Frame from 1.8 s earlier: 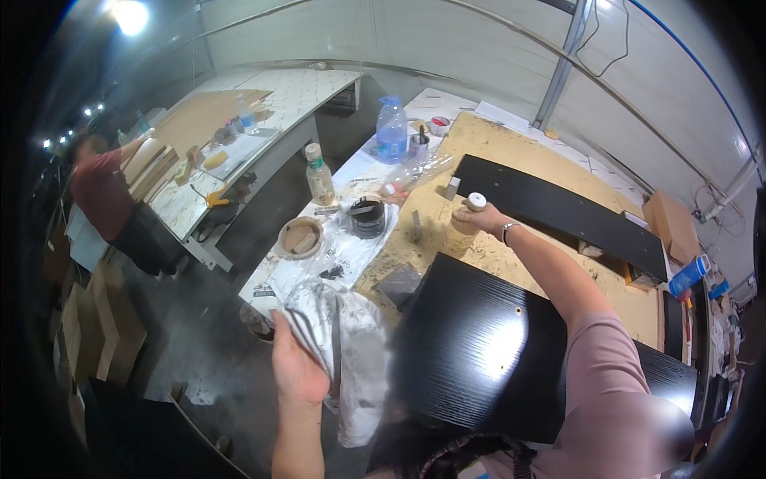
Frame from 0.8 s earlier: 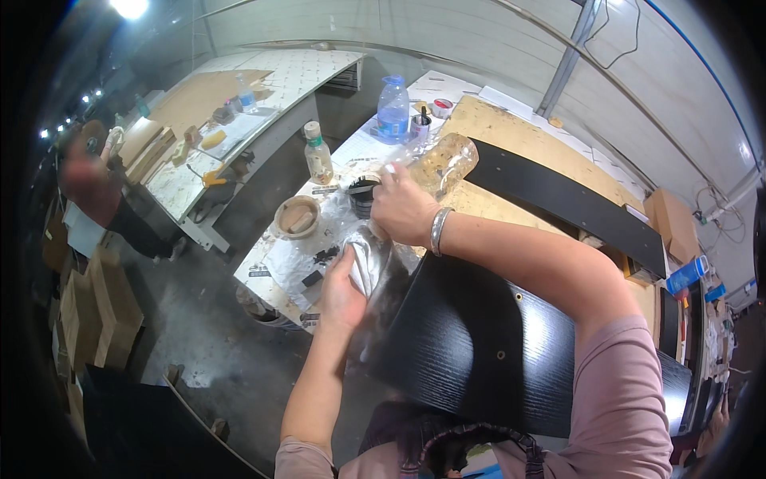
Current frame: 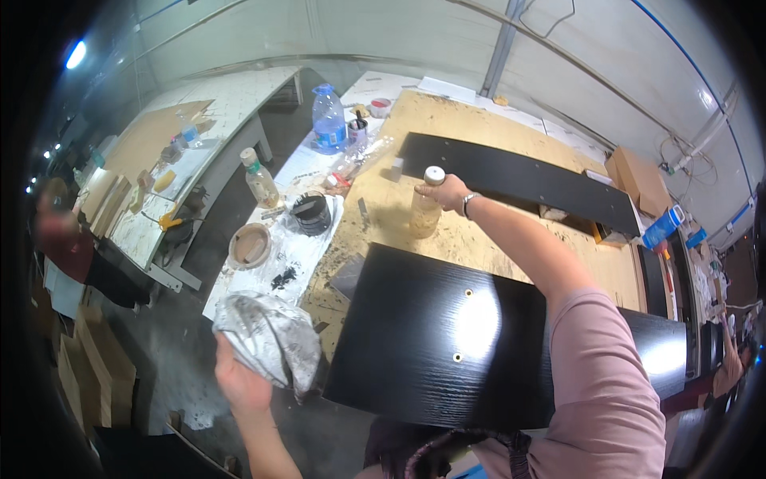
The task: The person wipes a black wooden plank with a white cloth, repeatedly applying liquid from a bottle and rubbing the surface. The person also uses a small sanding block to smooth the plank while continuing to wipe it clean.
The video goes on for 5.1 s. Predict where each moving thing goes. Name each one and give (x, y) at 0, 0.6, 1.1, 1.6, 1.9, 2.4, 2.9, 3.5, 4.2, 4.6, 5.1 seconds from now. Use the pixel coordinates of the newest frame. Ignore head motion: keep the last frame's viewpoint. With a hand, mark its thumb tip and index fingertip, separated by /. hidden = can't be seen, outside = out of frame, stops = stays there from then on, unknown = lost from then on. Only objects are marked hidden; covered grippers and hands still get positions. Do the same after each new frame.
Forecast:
stained white cloth: (270, 338) (307, 458) (613, 367) (622, 341) (634, 339) (647, 346) (669, 357) (624, 369) (664, 342) (662, 348) (648, 361)
left hand: (216, 331)/(234, 303) outside/(223, 467) (627, 406)/(637, 374) (631, 378)/(639, 347) (635, 379)/(643, 345) (636, 399)/(649, 362) (662, 398)/(676, 387) (606, 412)/(624, 384) (654, 370)/(663, 355) (656, 370)/(669, 348) (671, 342)/(673, 318)
right hand: (412, 192)/(424, 191) (580, 255)/(574, 256) (644, 304)/(644, 318) (644, 303)/(640, 317) (644, 303)/(637, 316) (668, 304)/(662, 314) (662, 301)/(658, 310) (673, 303)/(664, 314) (670, 378)/(673, 364) (670, 387)/(676, 373) (671, 389)/(676, 373)

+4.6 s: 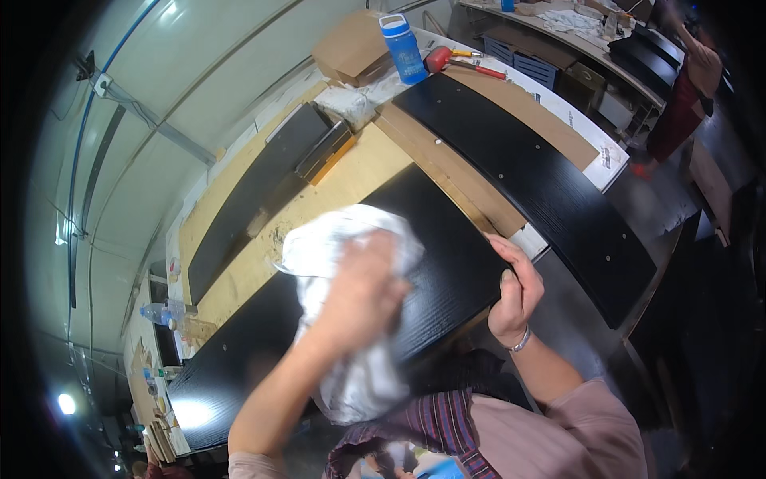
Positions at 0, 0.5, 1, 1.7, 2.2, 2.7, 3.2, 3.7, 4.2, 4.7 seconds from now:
stained white cloth: (349, 281) (388, 289) (252, 398) (207, 410) (254, 378) (224, 467) (234, 435) (236, 414) (281, 403) (262, 390)
left hand: (403, 298)/(401, 244) (429, 209)/(406, 172) (223, 347)/(208, 333) (239, 381)/(226, 366) (300, 400)/(295, 386) (228, 445)/(223, 435) (249, 441)/(245, 431) (252, 441)/(240, 404) (315, 421)/(310, 368) (230, 337)/(221, 305)
right hand: (505, 276)/(494, 242) (506, 279)/(495, 244) (520, 272)/(503, 237) (542, 247)/(526, 216) (544, 243)/(528, 212) (552, 239)/(535, 204) (543, 260)/(530, 226) (399, 404)/(384, 344) (371, 421)/(360, 371) (367, 435)/(365, 370)

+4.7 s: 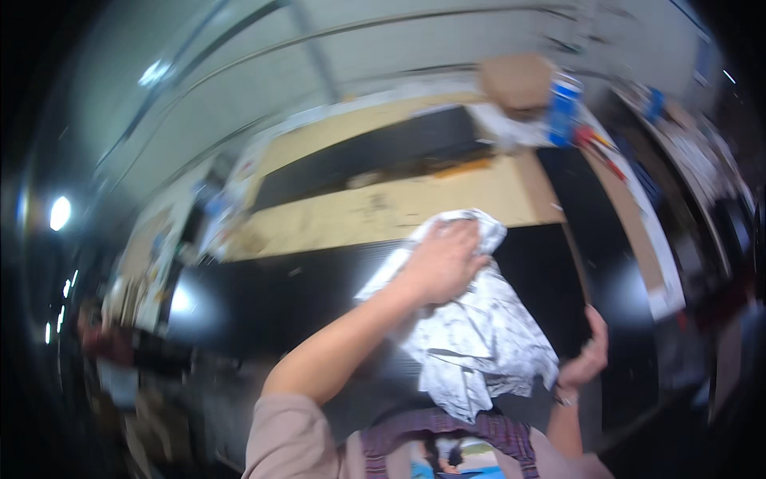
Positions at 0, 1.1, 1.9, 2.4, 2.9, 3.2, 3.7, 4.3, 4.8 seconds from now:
stained white cloth: (469, 314) (255, 308) (208, 356) (342, 322) (313, 332) (307, 304) (304, 294) stops
small grey and black sanding block: hidden hidden (223, 330) (223, 330) (237, 329) (230, 318) (225, 317) (245, 289) (249, 258)
left hand: (481, 259)/(474, 230) (213, 291)/(211, 289) (189, 345)/(187, 336) (237, 329)/(239, 321) (234, 338)/(228, 335) (233, 327)/(228, 322) (220, 327)/(215, 309) (240, 303)/(234, 287) (244, 272)/(240, 256)
right hand: (590, 344)/(588, 311) (569, 246)/(564, 239) (377, 253)/(398, 255) (373, 238)/(368, 237) (331, 316)/(314, 299) (322, 292)/(309, 287) (317, 305)/(308, 288) stops

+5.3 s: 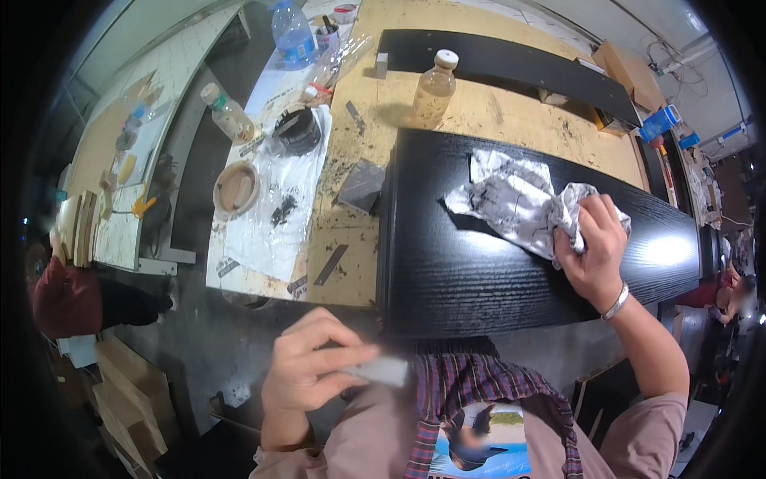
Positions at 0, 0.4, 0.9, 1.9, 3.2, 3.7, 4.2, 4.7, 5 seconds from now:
stained white cloth: (529, 206) (525, 201) (528, 204) (349, 257) (273, 294) (239, 249) (532, 234) (642, 212) (638, 210)
small grey and black sanding block: (377, 370) (370, 357) (376, 350) (599, 192) (520, 143) (568, 153) (676, 207) stops
left hand: (362, 369)/(373, 338) (362, 369)/(362, 343) (371, 367)/(359, 341) (352, 312)/(352, 276) (256, 297)/(247, 277) (194, 293)/(183, 250) (544, 283)/(507, 220) (633, 225)/(650, 201) (628, 223)/(646, 200)
right hand: (564, 233)/(569, 214) (558, 228)/(569, 221) (554, 234)/(568, 224) (613, 213)/(598, 186) (533, 151)/(538, 155) (588, 168)/(592, 175) (681, 211)/(682, 212) (682, 212)/(681, 212) (689, 213)/(687, 212)

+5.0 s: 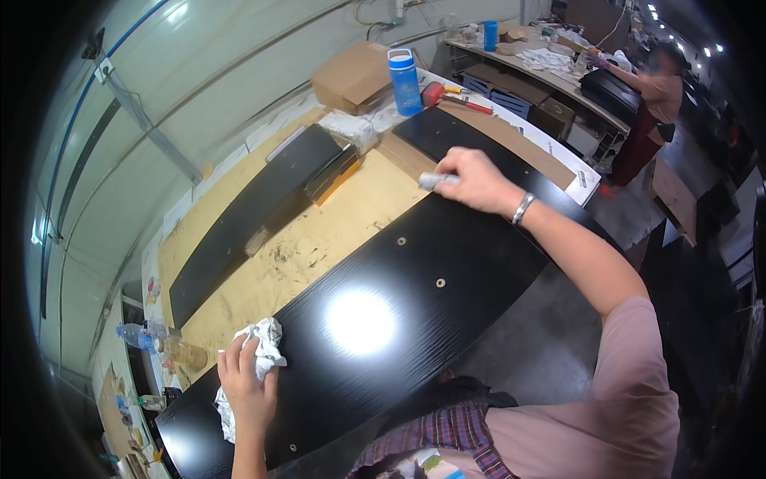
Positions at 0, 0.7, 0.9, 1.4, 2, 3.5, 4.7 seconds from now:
stained white cloth: (254, 362) (252, 357) (251, 359) (252, 355) (250, 351) outside outside
small grey and black sanding block: (437, 181) (468, 186) (501, 203) (568, 271) (543, 274) outside (252, 464)
left hand: (268, 371)/(254, 343) (261, 374)/(248, 346) (260, 378)/(247, 349) (256, 375)/(242, 346) (251, 369)/(241, 341) outside outside
right hand: (438, 178)/(447, 173) (476, 191)/(465, 183) (502, 207)/(488, 196) (569, 276)/(555, 262) (539, 285)/(545, 264) outside (262, 472)/(249, 462)

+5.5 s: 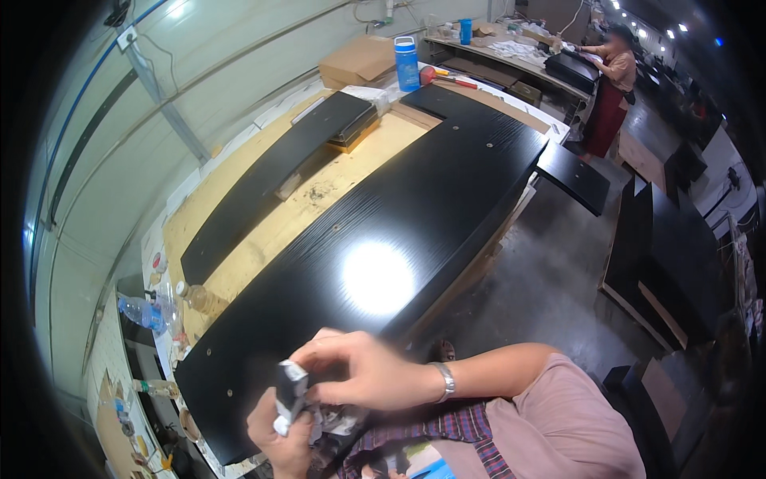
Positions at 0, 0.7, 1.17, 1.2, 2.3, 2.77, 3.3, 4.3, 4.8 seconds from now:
stained white cloth: (335, 422) (315, 377) (330, 383) (330, 383) (334, 386) (332, 386) (407, 318) (390, 191) (393, 182)
small grey and black sanding block: (290, 394) (241, 338) (253, 354) (254, 354) (259, 367) (258, 366) (372, 264) (484, 135) (486, 134)
left hand: (297, 406)/(279, 382) (261, 350)/(258, 338) (273, 360)/(265, 350) (274, 361)/(265, 350) (281, 378)/(271, 360) (279, 375)/(269, 361) (386, 300)/(376, 282) (433, 210)/(441, 197) (438, 200)/(445, 184)
right hand: (317, 390)/(293, 368) (451, 180)/(455, 171) (452, 180)/(454, 173) (452, 180)/(454, 173) (457, 177)/(452, 174) (440, 244)/(438, 234) (385, 283)/(367, 269) (482, 139)/(476, 140) (485, 139)/(478, 140)

